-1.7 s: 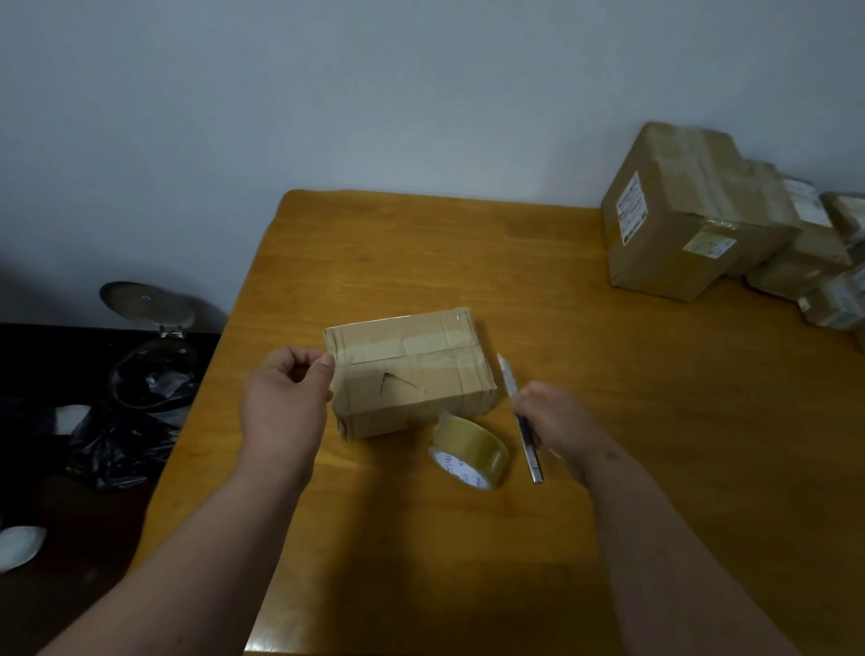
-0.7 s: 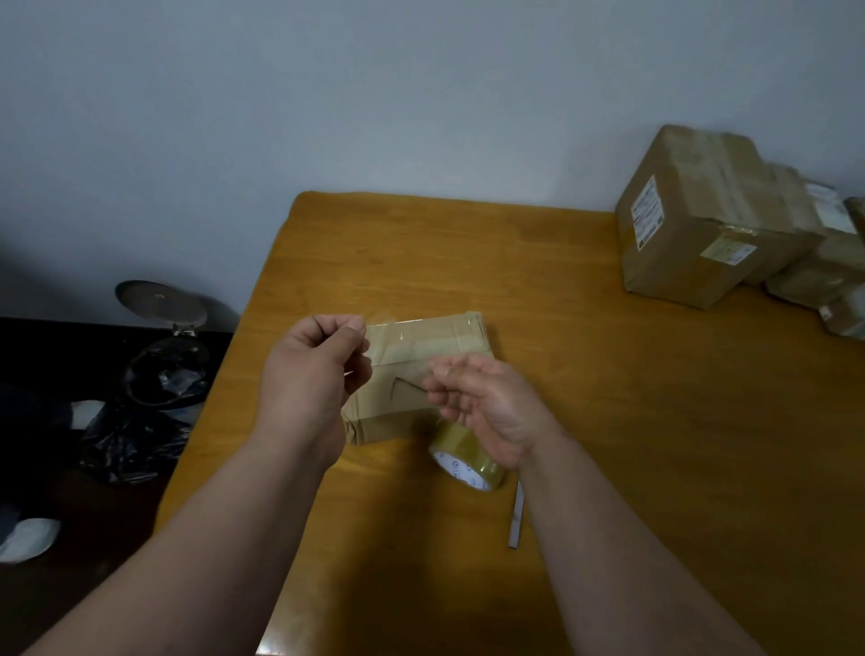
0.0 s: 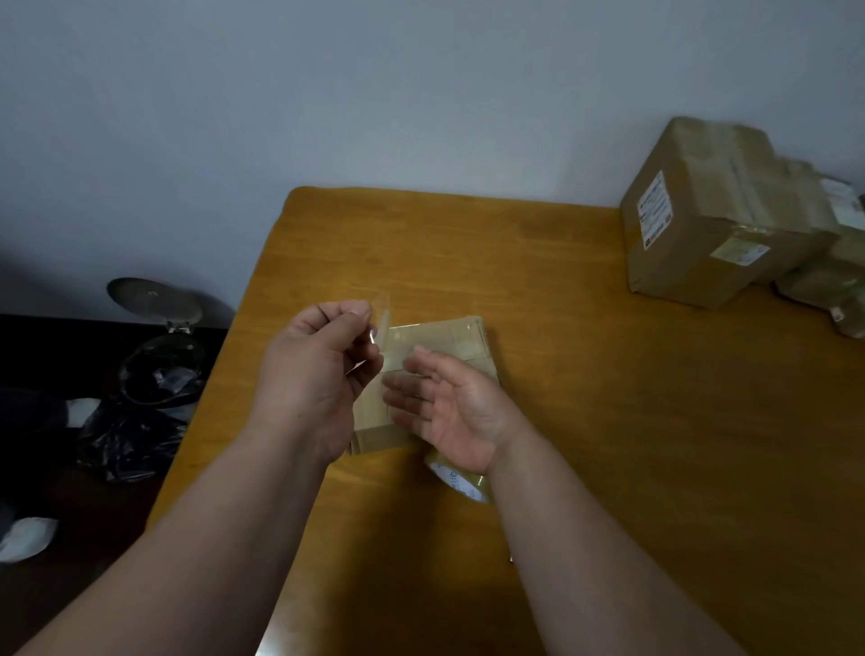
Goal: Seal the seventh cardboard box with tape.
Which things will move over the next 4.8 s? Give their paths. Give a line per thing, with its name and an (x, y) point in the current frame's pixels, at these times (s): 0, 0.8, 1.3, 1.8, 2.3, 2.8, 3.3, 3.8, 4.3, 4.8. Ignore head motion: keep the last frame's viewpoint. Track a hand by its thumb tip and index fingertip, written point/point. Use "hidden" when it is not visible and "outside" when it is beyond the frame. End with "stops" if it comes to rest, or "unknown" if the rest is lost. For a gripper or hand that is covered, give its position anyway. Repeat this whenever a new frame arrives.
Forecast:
small cardboard box: (416, 379) (416, 379) (416, 379) (416, 379) (416, 379) (416, 379) (411, 380) (407, 375) (387, 374) (380, 370)
strip of clear tape: (380, 319) (396, 385) (397, 394) (397, 396) (397, 397) (399, 398) (401, 396) (403, 390) hidden hidden
left hand: (366, 309)/(366, 311) (342, 373)/(345, 374) (343, 388)/(347, 393) (343, 391)/(349, 398) (347, 393)/(343, 394) (357, 398)/(350, 394) (340, 401)/(334, 385) (401, 428)/(380, 378) (372, 412)/(354, 361) (360, 440)/(343, 377)
right hand: (409, 352)/(395, 362) (440, 369)/(435, 374) (435, 376)/(442, 347) (436, 379)/(437, 357) (439, 381)/(437, 364) (435, 380)/(437, 363) (477, 391)/(457, 359) (421, 396)/(417, 368) (433, 397)/(425, 370) (398, 406)/(392, 362)

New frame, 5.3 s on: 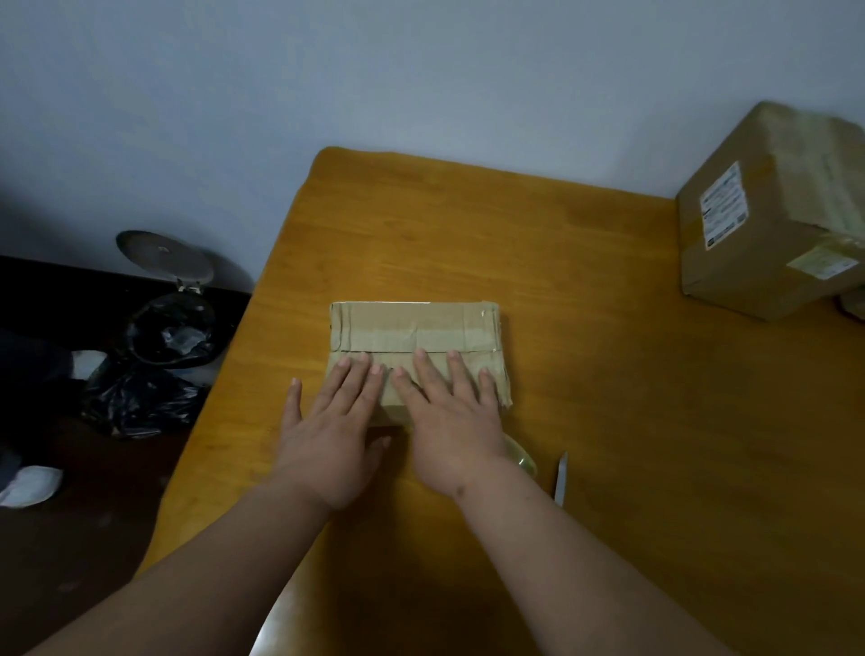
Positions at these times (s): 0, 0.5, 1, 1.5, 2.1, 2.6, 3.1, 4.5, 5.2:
roll of packing tape: (519, 460) (519, 460) (519, 460) (519, 460) (504, 519) (495, 540) (499, 538) (445, 504) (425, 505)
left hand: (388, 425)/(373, 353) (391, 417)/(390, 357) (371, 422)/(337, 349) (334, 410)/(324, 398) (409, 446)/(433, 472) (429, 476)/(450, 475) (438, 484)/(449, 476) (397, 431)/(401, 423) (384, 301)/(402, 288)
right hand: (409, 425)/(396, 354) (417, 415)/(398, 354) (450, 400)/(446, 348) (520, 406)/(512, 416) (489, 494)/(492, 501) (495, 541)/(490, 533) (489, 535)/(485, 525) (460, 500)/(452, 499) (416, 464)/(410, 481)

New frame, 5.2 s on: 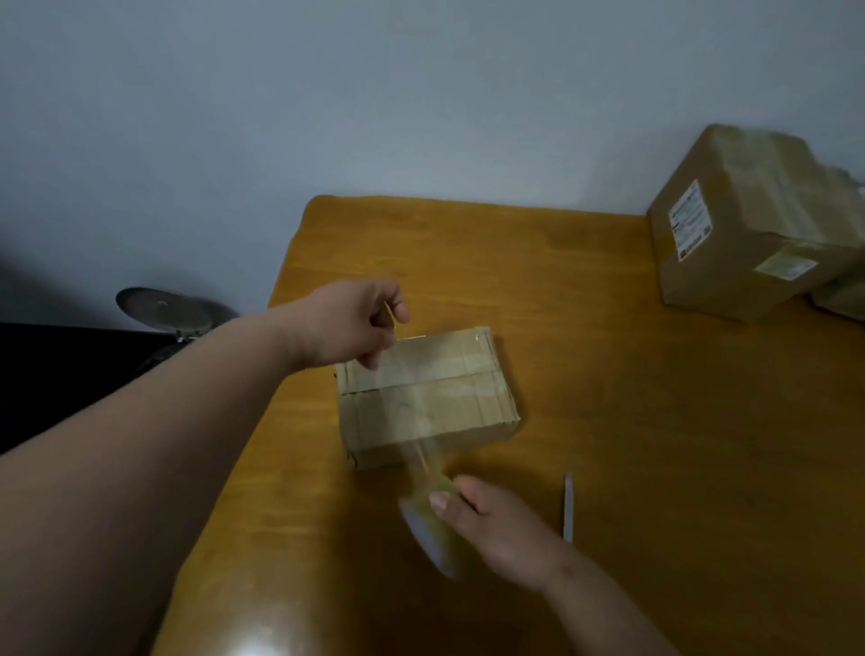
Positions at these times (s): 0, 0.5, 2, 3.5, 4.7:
roll of packing tape: (439, 530) (456, 493) (541, 365) (555, 381) (539, 387)
left hand: (384, 340)/(399, 327) (364, 320)/(382, 305) (321, 398)/(309, 389) (327, 400)/(324, 378) (347, 415)/(316, 395)
right hand: (427, 492)/(423, 509) (465, 491)/(458, 487) (507, 346)/(537, 354) (519, 362)/(545, 370) (507, 371)/(537, 372)

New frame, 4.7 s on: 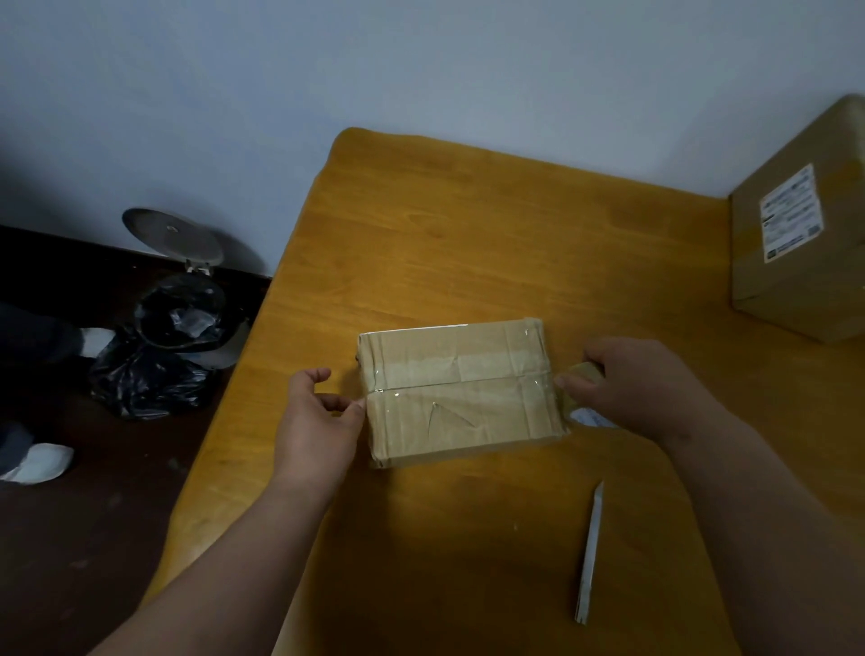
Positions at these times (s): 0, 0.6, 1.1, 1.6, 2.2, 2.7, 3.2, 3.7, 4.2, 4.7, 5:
small cardboard box: (459, 391) (460, 386) (453, 384) (453, 372) (404, 414) (363, 417) (357, 382) (423, 452) (439, 468) (439, 451) (437, 449)
roll of packing tape: (589, 396) (589, 398) (590, 404) (596, 390) (408, 306) (365, 370) (455, 442) (399, 441) (417, 463) (601, 508) (595, 508)
left hand: (363, 394)/(329, 366) (487, 463)/(473, 372) (511, 450)/(507, 365) (513, 431)/(511, 345) (435, 384)/(411, 319) (377, 431)/(347, 336) (346, 434)/(318, 299) (324, 422)/(331, 391) (388, 509)/(356, 394) stops
right hand: (554, 372)/(591, 381) (560, 372)/(595, 384) (559, 379)/(594, 396) (635, 396)/(610, 366) (427, 318)/(423, 262) (341, 377)/(364, 338) (449, 428)/(459, 432) (402, 431)/(422, 453) (427, 435)/(428, 460) (537, 477)/(592, 484) (578, 480)/(612, 504)

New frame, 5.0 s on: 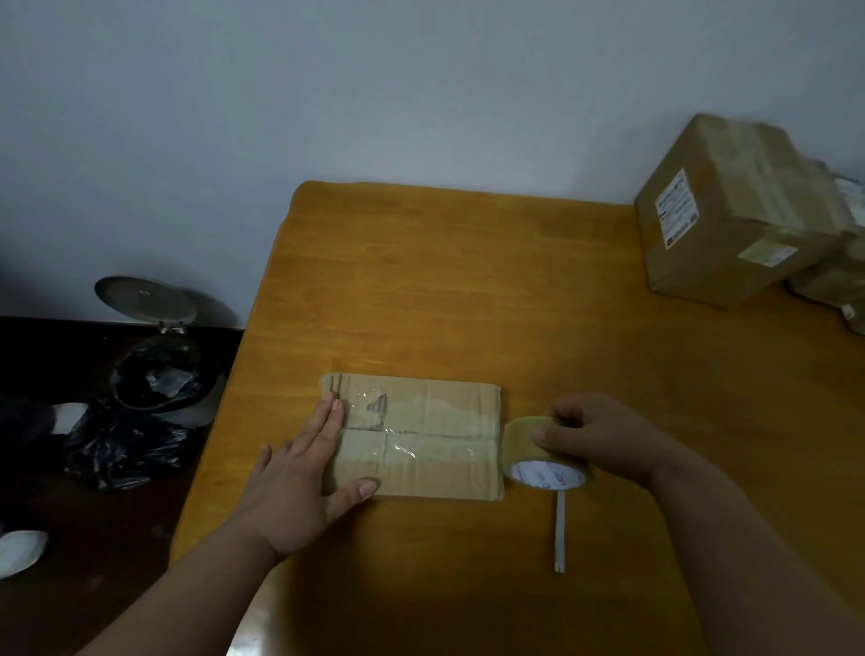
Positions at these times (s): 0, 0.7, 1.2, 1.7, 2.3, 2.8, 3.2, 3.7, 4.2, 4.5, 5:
small cardboard box: (412, 436) (412, 434) (399, 407) (421, 432) (436, 386) (406, 381) (436, 464) (466, 477) (456, 466) stops
roll of packing tape: (545, 453) (534, 463) (488, 401) (389, 380) (564, 390) (502, 390) (432, 404) (407, 437) (514, 463) (517, 465) (511, 477)
left hand: (370, 485)/(333, 397) (357, 428)/(339, 385) (350, 445)/(351, 373) (425, 446)/(403, 386) (435, 439)/(407, 325) (400, 359)/(340, 295) (356, 427)/(357, 403) (414, 482)/(408, 442) (412, 475)/(389, 399) (428, 496)/(420, 419) (445, 534)/(439, 446)
right hand: (529, 434)/(558, 447) (515, 436)/(515, 449) (463, 384)/(464, 355) (365, 358)/(383, 360) (564, 361)/(563, 374) (484, 362)/(482, 362) (460, 414)/(445, 399) (407, 435)/(399, 435) (484, 433)/(495, 423) (477, 443)/(494, 433) (515, 450)/(518, 461)

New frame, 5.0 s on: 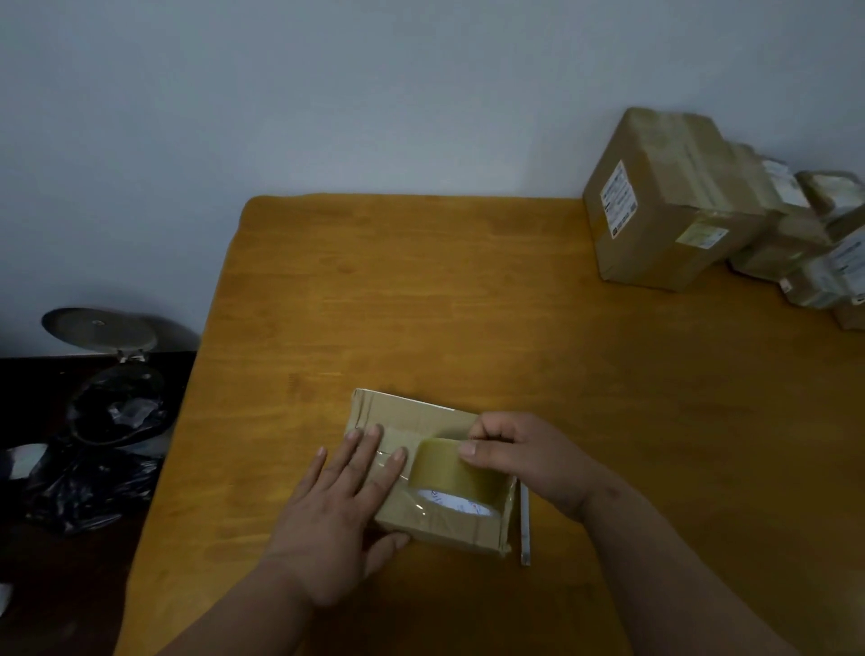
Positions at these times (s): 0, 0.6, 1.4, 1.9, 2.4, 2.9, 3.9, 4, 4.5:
small cardboard box: (422, 472) (422, 471) (424, 495) (408, 524) (431, 498) stops
roll of packing tape: (458, 477) (494, 471) (472, 448) (457, 441) (424, 408) (431, 405) (428, 405) (429, 408) (428, 412)
metal utility knife: (524, 521) (524, 521) (524, 521) (524, 521) (526, 507) (570, 430) (459, 498) (462, 500) (477, 507)
left hand: (406, 541)/(397, 452) (404, 534)/(385, 452) (445, 480)/(463, 472) (439, 489)/(447, 487) (428, 459)/(435, 446) (429, 452)/(435, 446) (430, 451)/(436, 443) (433, 454)/(439, 442) (432, 461)/(440, 448)
right hand: (459, 450)/(466, 461) (468, 449)/(482, 451) (467, 430)/(460, 424) (480, 455)/(462, 425) (514, 481)/(529, 469) (566, 439)/(564, 447) (481, 511)/(468, 504) (482, 510)/(469, 503) (492, 522)/(477, 500)

